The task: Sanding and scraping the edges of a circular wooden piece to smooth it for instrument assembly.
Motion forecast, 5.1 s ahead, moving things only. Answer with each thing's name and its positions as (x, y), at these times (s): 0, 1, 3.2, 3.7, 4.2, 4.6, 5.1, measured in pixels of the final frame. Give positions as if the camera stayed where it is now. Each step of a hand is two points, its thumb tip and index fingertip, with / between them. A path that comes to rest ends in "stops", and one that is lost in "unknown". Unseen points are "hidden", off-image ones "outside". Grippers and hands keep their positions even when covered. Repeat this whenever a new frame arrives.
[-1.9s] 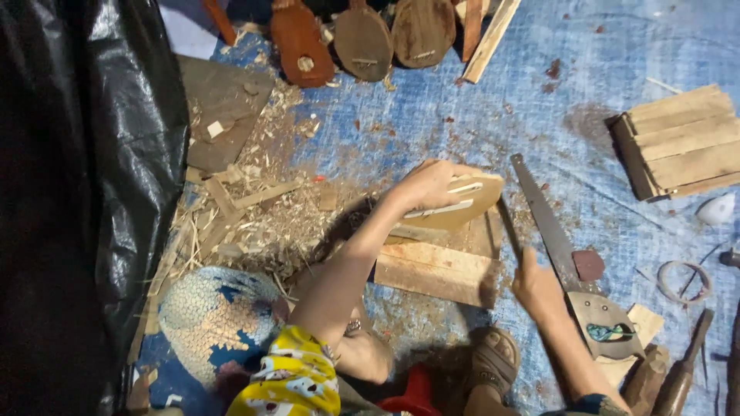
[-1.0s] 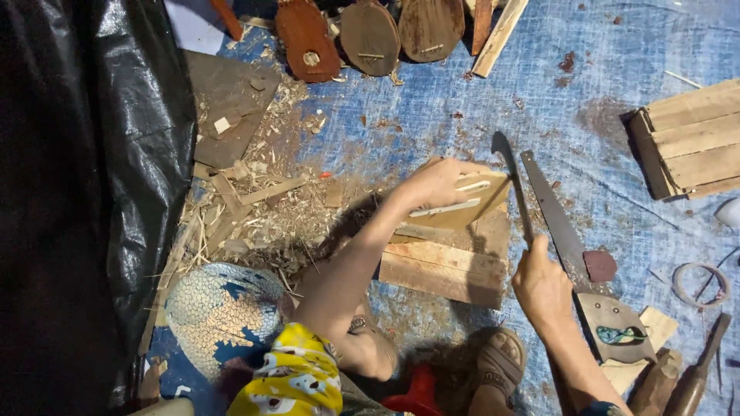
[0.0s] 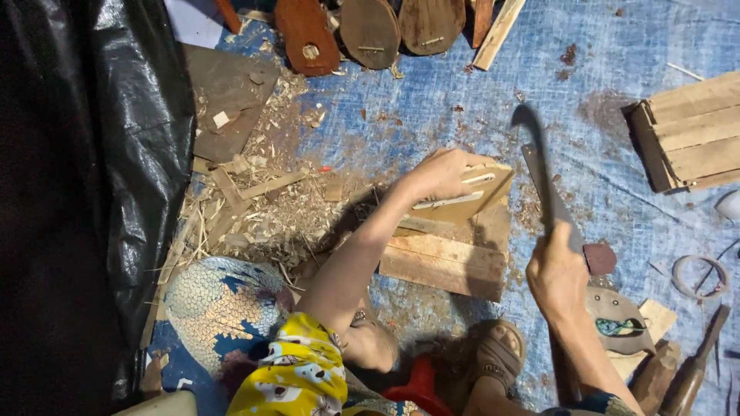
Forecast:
round pale wooden board: (462, 192) (460, 244) (459, 225) (466, 224) (471, 222) (479, 222) (482, 228)
hooked machete: (549, 220) (569, 274) hidden (567, 314) (592, 237) (575, 242) (601, 235)
left hand: (470, 191)/(493, 163) (490, 253)/(524, 241) (450, 205)/(432, 211) (463, 221)/(471, 202) (471, 219)/(473, 204) (478, 224)/(479, 209) (481, 229)/(485, 216)
right hand: (542, 240)/(552, 231) (553, 297)/(561, 283) unknown

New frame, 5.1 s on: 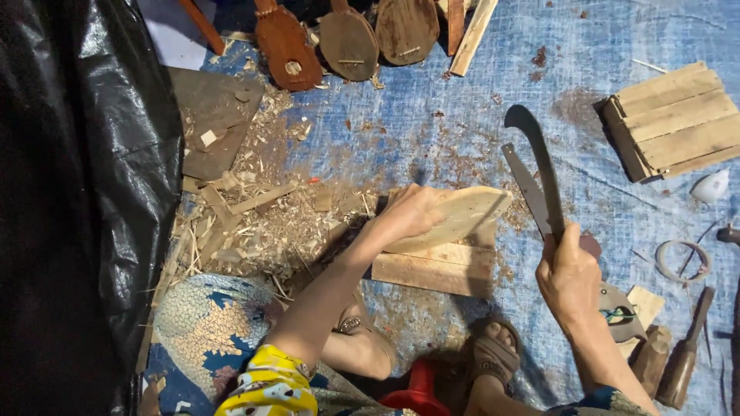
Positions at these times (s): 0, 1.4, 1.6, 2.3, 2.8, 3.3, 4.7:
round pale wooden board: (449, 220) (446, 219) (445, 220) (395, 214) (409, 210) (441, 224) (460, 233)
hooked machete: (555, 217) (527, 247) (529, 248) (514, 318) (509, 319) (413, 368) (413, 368)
left hand: (448, 220)/(451, 209) (442, 218)/(449, 201) (441, 219)/(445, 196) (374, 221)/(375, 212) (369, 218)/(373, 205) (386, 234)/(393, 214) (417, 259)/(417, 247)
right hand: (548, 242)/(554, 233) (531, 257)/(537, 250) (532, 260)/(535, 246) (523, 331)/(538, 301) (528, 329)/(534, 310) (520, 251)/(497, 227) (494, 260)/(503, 248)

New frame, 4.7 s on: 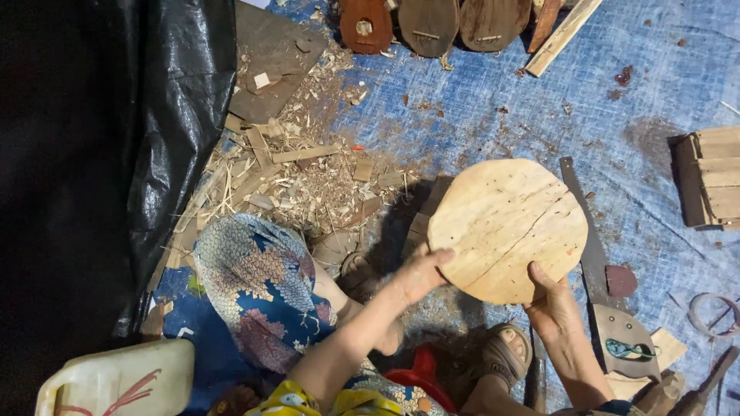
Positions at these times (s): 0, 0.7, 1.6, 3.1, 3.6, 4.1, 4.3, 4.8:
round pale wooden board: (508, 231) (484, 240) (482, 245) (494, 224) (467, 200) (471, 231) stops
hooked machete: (536, 358) (536, 358) (536, 358) (536, 358) (544, 345) (545, 348) (550, 347) (552, 341)
left hand: (461, 247)/(460, 236) (436, 253)/(444, 238) (438, 249)/(427, 228) (439, 226)/(439, 210) (409, 186)/(408, 188) (421, 222)/(412, 211) (422, 216)/(409, 202) (437, 208)/(427, 200)
right hand: (535, 266)/(546, 256) (536, 269)/(528, 263) (525, 279)/(517, 275) (536, 290)/(530, 274) (528, 364)/(550, 360) (528, 384)/(547, 382) (529, 384)/(550, 381) (525, 373)/(542, 377)

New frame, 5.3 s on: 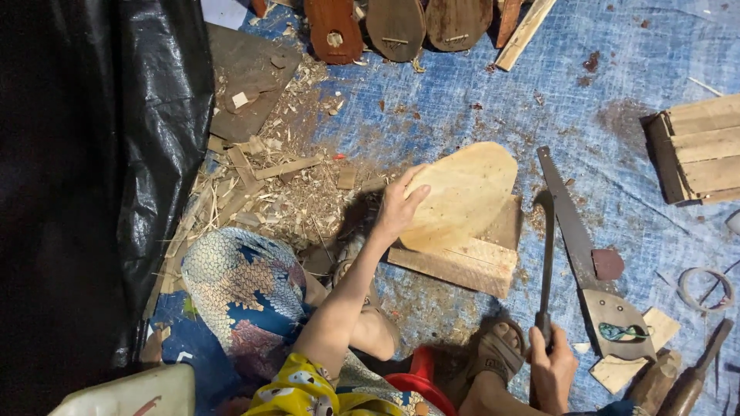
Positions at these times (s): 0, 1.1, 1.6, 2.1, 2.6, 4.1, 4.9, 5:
round pale wooden board: (458, 199) (475, 207) (463, 193) (456, 187) (454, 190) (452, 189) stops
hooked machete: (545, 298) (566, 243) (558, 258) (562, 248) (559, 242) (549, 243) (548, 247) (557, 233)
left hand: (426, 191)/(426, 165) (458, 210)/(474, 175) (449, 189)/(478, 168) (447, 183)/(466, 159) (440, 186)/(460, 163) (432, 187)/(453, 170) (426, 186)/(447, 162) (426, 188)/(447, 165)
right hand: (534, 333)/(540, 326) (560, 287)/(572, 255) (557, 302)/(568, 268) (554, 294)/(566, 261) (556, 292)/(567, 260) (544, 284)/(553, 252) (543, 286)/(557, 252) (550, 281)/(563, 250)

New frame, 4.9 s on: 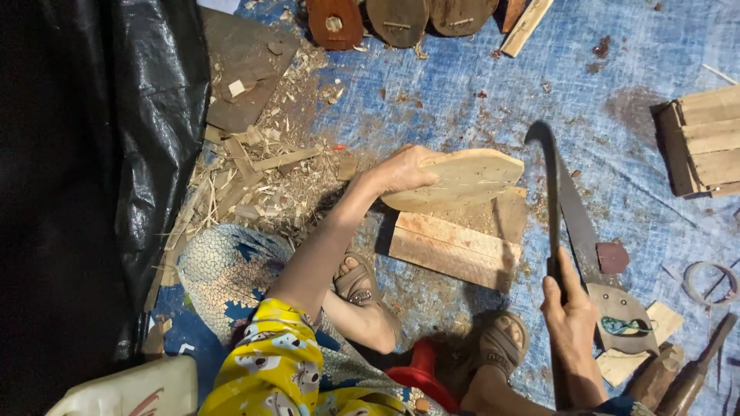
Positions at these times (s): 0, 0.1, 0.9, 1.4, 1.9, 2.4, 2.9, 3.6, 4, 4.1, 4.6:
hooked machete: (554, 245) (563, 231) (540, 250) (561, 245) (548, 244) (550, 242) (555, 238) (547, 245) (543, 251) (544, 250) (549, 241)
left hand: (430, 182)/(452, 157) (430, 184)/(452, 161) (427, 183)/(448, 162) (429, 184)/(451, 165) (428, 183)/(450, 159) (426, 182)/(444, 169) (426, 183)/(448, 162) (428, 184)/(450, 163) (430, 184)/(449, 167) (430, 183)/(444, 173) (428, 182)/(434, 177)

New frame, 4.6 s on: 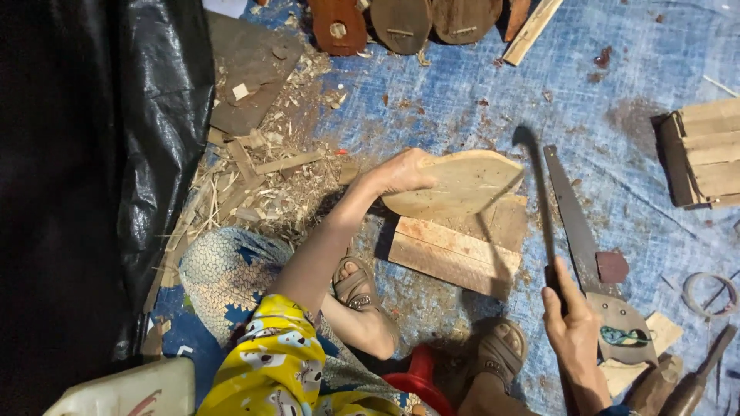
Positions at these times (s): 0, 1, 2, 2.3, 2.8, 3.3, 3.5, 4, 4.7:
round pale wooden board: (453, 184) (458, 189) (458, 190) (455, 186) (455, 187) (457, 187) (459, 188) (459, 177) (488, 194)
hooked machete: (549, 248) (557, 249) (544, 257) (557, 248) (555, 249) (556, 249) (539, 266) (530, 283) (546, 291)
left hand: (429, 188)/(436, 182) (434, 190)/(439, 186) (435, 189)/(429, 186) (434, 187)/(432, 183) (434, 188)/(429, 186) (435, 188)/(429, 185) (436, 188)/(431, 186) (421, 158)/(417, 154) (422, 192)/(423, 186)
right hand: (549, 297)/(561, 263) (549, 296)/(561, 262) (543, 300)/(553, 264) (549, 295)/(564, 260) (548, 297)/(562, 265) (548, 298)/(563, 264) (539, 305)/(549, 271) (529, 316)/(547, 290) (537, 322)/(555, 307)

